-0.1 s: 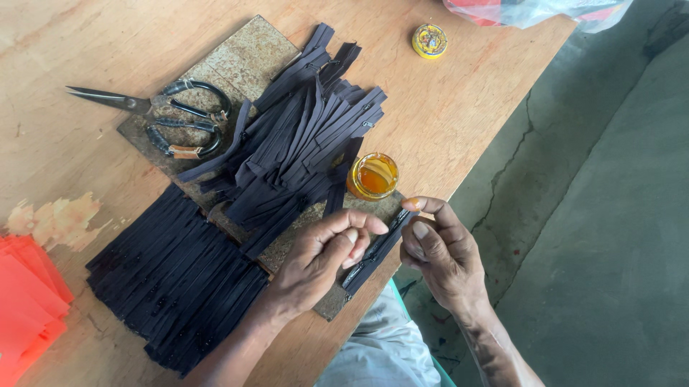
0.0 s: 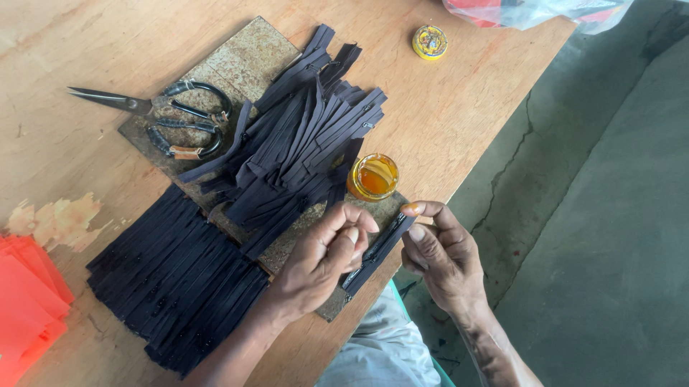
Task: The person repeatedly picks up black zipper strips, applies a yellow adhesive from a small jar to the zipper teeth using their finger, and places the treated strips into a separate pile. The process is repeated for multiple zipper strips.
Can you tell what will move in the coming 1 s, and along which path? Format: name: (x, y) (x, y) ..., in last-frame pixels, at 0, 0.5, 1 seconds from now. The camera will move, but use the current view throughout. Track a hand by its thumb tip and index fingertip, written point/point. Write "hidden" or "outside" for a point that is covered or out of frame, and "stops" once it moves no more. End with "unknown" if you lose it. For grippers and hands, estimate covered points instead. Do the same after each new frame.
left hand: (359, 232)/(376, 235) (368, 238)/(375, 221) (363, 236)/(372, 218)
right hand: (418, 229)/(408, 209) (416, 228)/(403, 193) (420, 224)/(399, 206)

